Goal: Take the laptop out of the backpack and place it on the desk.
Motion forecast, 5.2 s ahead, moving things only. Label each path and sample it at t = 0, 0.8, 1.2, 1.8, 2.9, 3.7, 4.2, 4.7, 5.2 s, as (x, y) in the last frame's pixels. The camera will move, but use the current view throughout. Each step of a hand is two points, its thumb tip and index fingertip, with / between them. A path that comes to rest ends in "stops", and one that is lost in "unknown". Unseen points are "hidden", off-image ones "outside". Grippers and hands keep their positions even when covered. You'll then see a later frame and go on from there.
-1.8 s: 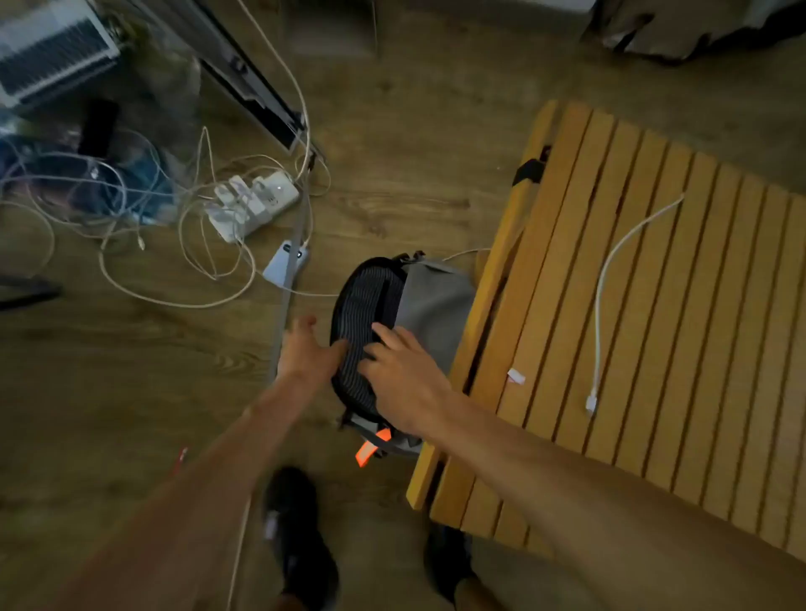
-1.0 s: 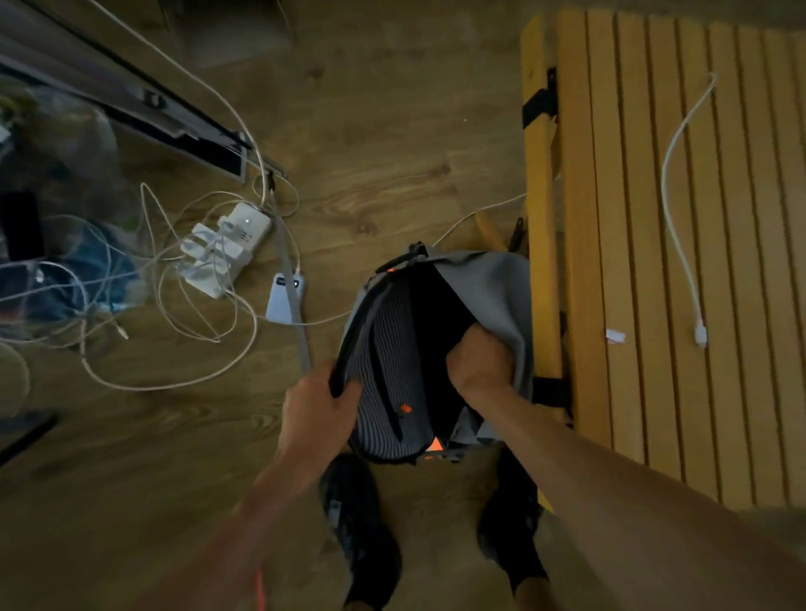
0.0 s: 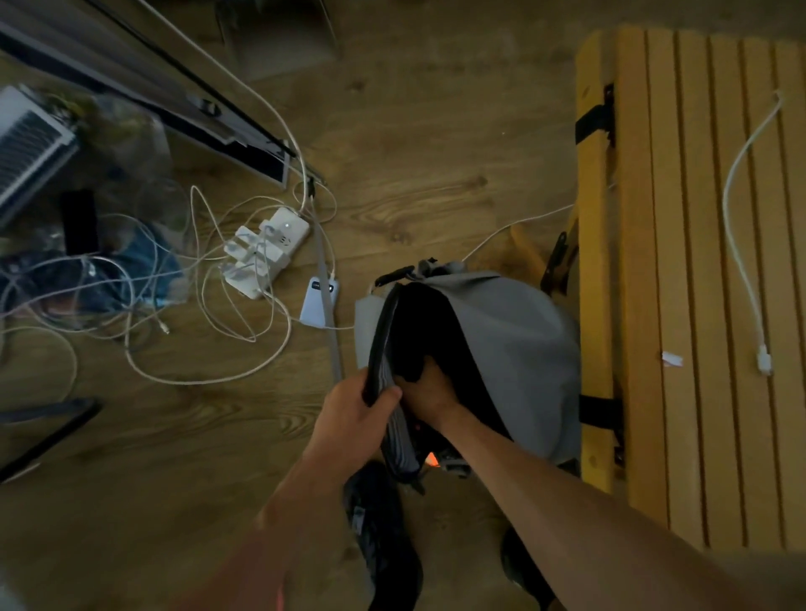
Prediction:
gray backpack: (469, 368) (487, 355) (465, 371) (578, 438) stops
gray laptop: hidden (443, 323) (749, 355) outside outside outside outside outside outside
white charging cable: (728, 227) (728, 227) (728, 227) (728, 227) (728, 227) (728, 227) (728, 227) (728, 227) (798, 208)
left hand: (395, 384)/(395, 390) (425, 376)/(425, 384) (480, 408)/(476, 399) (746, 321)/(774, 343) outside outside outside outside (801, 346)/(787, 348)
right hand: (383, 379)/(405, 362) (453, 361)/(448, 366) outside outside outside outside outside outside outside

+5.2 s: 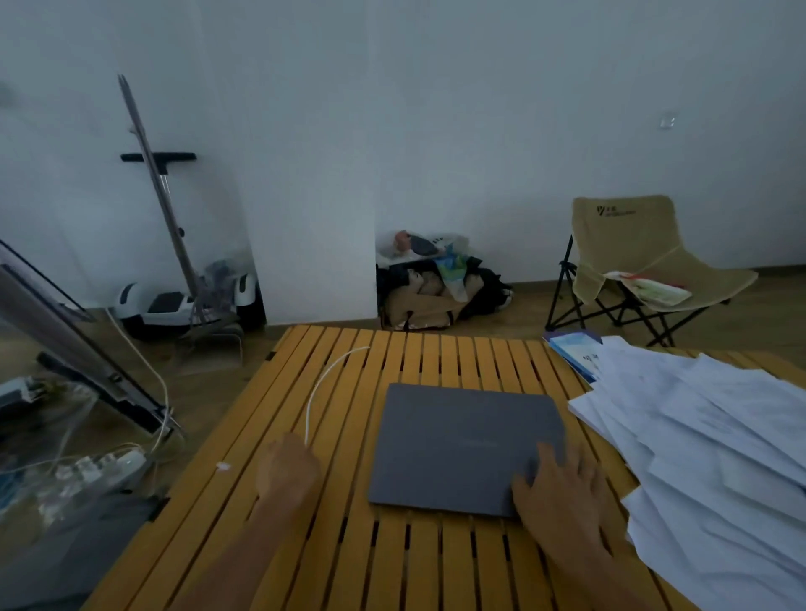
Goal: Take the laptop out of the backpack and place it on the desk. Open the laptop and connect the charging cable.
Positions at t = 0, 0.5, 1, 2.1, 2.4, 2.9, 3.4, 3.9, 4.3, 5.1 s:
gray laptop: (469, 450) (472, 454) (473, 457) (479, 453) (482, 451) (477, 414) (469, 405) (469, 405) (468, 406) (453, 404)
white charging cable: (319, 379) (311, 360) (305, 366) (323, 387) (323, 387) (323, 387) (323, 387) (329, 378) (308, 384) (268, 384)
left hand: (306, 453)/(302, 458) (352, 396)/(355, 400) (350, 397)/(350, 399) (490, 514)/(491, 488) (492, 508)/(499, 492) (477, 296)/(470, 300) (446, 281)/(454, 285) (370, 416)/(374, 419) (366, 409)/(367, 415) (350, 402)/(355, 399)
right hand: (520, 469)/(540, 445) (417, 382)/(423, 397) (410, 371)/(419, 394) (549, 564)/(540, 557) (553, 570)/(540, 543) (539, 507)/(544, 526) (533, 509)/(538, 526) (563, 471)/(560, 461) (567, 438)/(565, 456) (388, 390)/(391, 392)

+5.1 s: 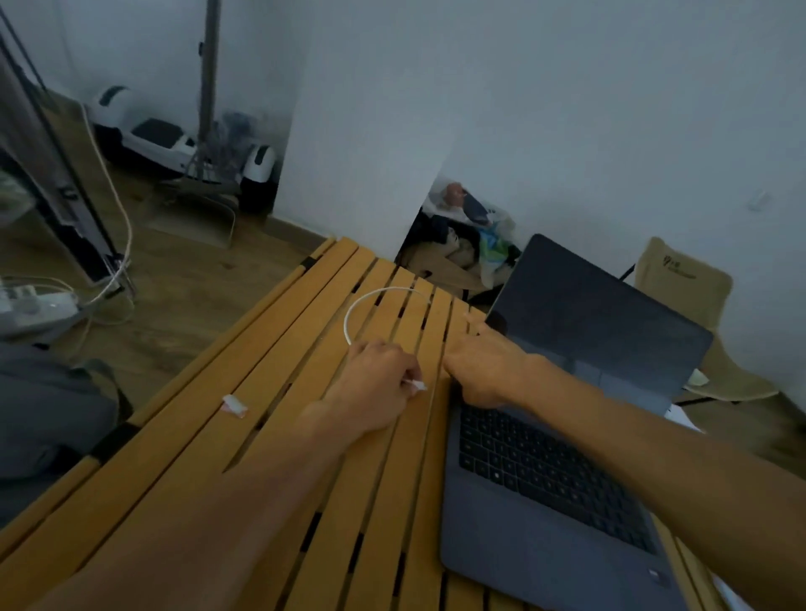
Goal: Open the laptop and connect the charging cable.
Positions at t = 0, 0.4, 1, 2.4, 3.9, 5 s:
gray laptop: (567, 441) (586, 424) (614, 427) (598, 439) (509, 423) (486, 370)
white charging cable: (348, 315) (347, 318) (388, 320) (387, 314) (390, 333) (387, 327)
left hand: (421, 376)/(425, 373) (438, 372)/(439, 372) (508, 366)/(513, 364) (498, 371)/(500, 377) (469, 434)/(482, 444) (489, 493)/(465, 457)
right hand: (469, 379)/(476, 384) (467, 362)/(478, 369) (514, 339)/(513, 342) (494, 352)/(506, 364) (687, 586)/(677, 604) outside/(666, 587)

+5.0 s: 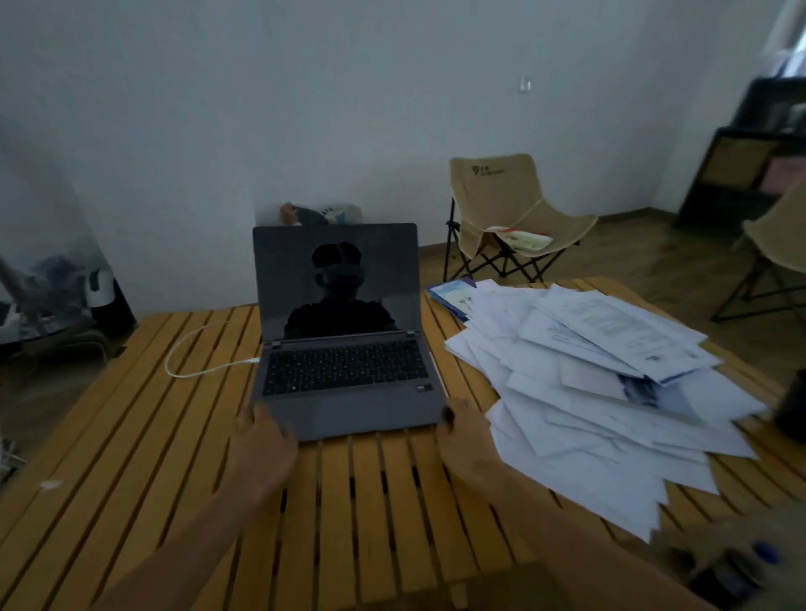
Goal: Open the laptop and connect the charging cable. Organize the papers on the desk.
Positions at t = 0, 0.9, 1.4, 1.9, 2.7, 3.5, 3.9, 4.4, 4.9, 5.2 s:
printed resume with portrait photo: (630, 334) (630, 334) (630, 334) (617, 334) (561, 424) (656, 482) (660, 476) (684, 526) (655, 537) (684, 574)
printed sheets with short text lines: (567, 340) (567, 340) (567, 340) (567, 340) (567, 340) (588, 325) (592, 330) (559, 422) (565, 412) (570, 433)
left hand: (284, 427)/(267, 415) (526, 470)/(525, 449) (581, 436)/(566, 417) (585, 437)/(576, 417) (644, 426)/(643, 433) (599, 353)/(595, 357) (600, 368)/(589, 368) (555, 382)/(525, 372) (542, 370)/(537, 368) (551, 373)/(537, 356)
right hand: (444, 418)/(437, 409) (592, 473)/(589, 446) (617, 485)/(613, 462) (663, 388)/(664, 388) (735, 415)/(725, 443) (789, 487)/(771, 481) (796, 472)/(771, 456) (784, 494)/(761, 468) (720, 466)/(702, 462) (718, 445)/(703, 457)

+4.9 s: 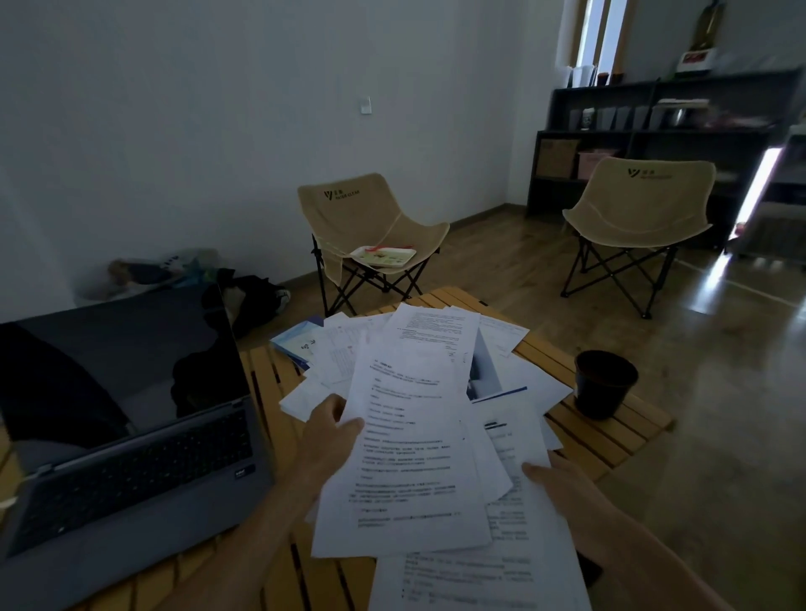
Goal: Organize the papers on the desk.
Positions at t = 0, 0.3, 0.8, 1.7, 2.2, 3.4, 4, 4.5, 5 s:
printed resume with portrait photo: (510, 542) (538, 569) hidden hidden hidden hidden hidden hidden hidden
printed sheets with short text lines: (405, 447) (411, 469) (471, 492) (492, 445) (497, 459) hidden hidden hidden hidden
printed sheet with dense paragraphs: (435, 330) (435, 330) (435, 330) (435, 330) (431, 338) (496, 471) (495, 503) (513, 517) hidden
printed table form: hidden hidden hidden hidden hidden (387, 368) (387, 358) (370, 366) (497, 492)
left hand: (361, 419)/(357, 418) (367, 421)/(356, 403) (409, 447)/(394, 439) (404, 391)/(413, 402) (392, 371)/(397, 352) unknown
right hand: (524, 473)/(513, 472) (522, 452)/(516, 464) (515, 453)/(509, 447) (530, 425)/(524, 413) (526, 470)/(529, 466) outside/(584, 610) (534, 504)/(524, 490) (545, 515)/(533, 492) (547, 503)/(538, 495)

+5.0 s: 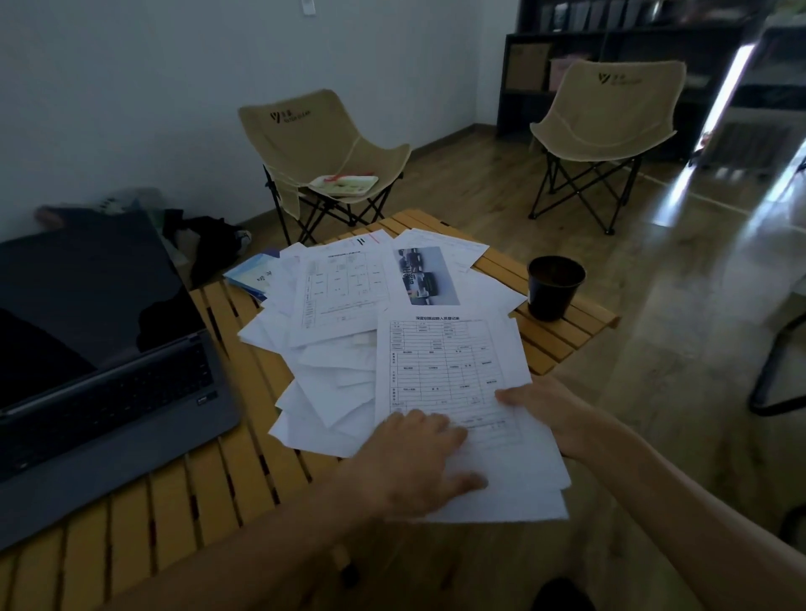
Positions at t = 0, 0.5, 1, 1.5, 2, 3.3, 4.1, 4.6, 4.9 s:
printed table form: (451, 391) (445, 404) (464, 405) (466, 408) (461, 402) hidden hidden hidden hidden
printed table form: (343, 290) (343, 285) (320, 293) (314, 295) (303, 290) (411, 330) (435, 298) (456, 368) (460, 372)
sheet with color photo: (424, 276) (424, 276) (424, 276) (424, 276) (424, 276) hidden hidden (406, 274) (404, 280)
left hand: (479, 466)/(466, 419) (337, 345)/(347, 306) (285, 329)/(292, 325) (341, 340)/(362, 316) (294, 331)/(303, 311) (360, 343)/(369, 311) (383, 348)/(389, 329) (368, 329)/(353, 303) (380, 323)/(359, 321)
right hand: (496, 395)/(489, 391) (494, 399)/(483, 392) (512, 400)/(503, 396) (511, 403)/(502, 397) (507, 402)/(494, 392) (456, 341)/(453, 315) (469, 358)/(466, 339) (491, 396)/(484, 381) (493, 403)/(484, 388)

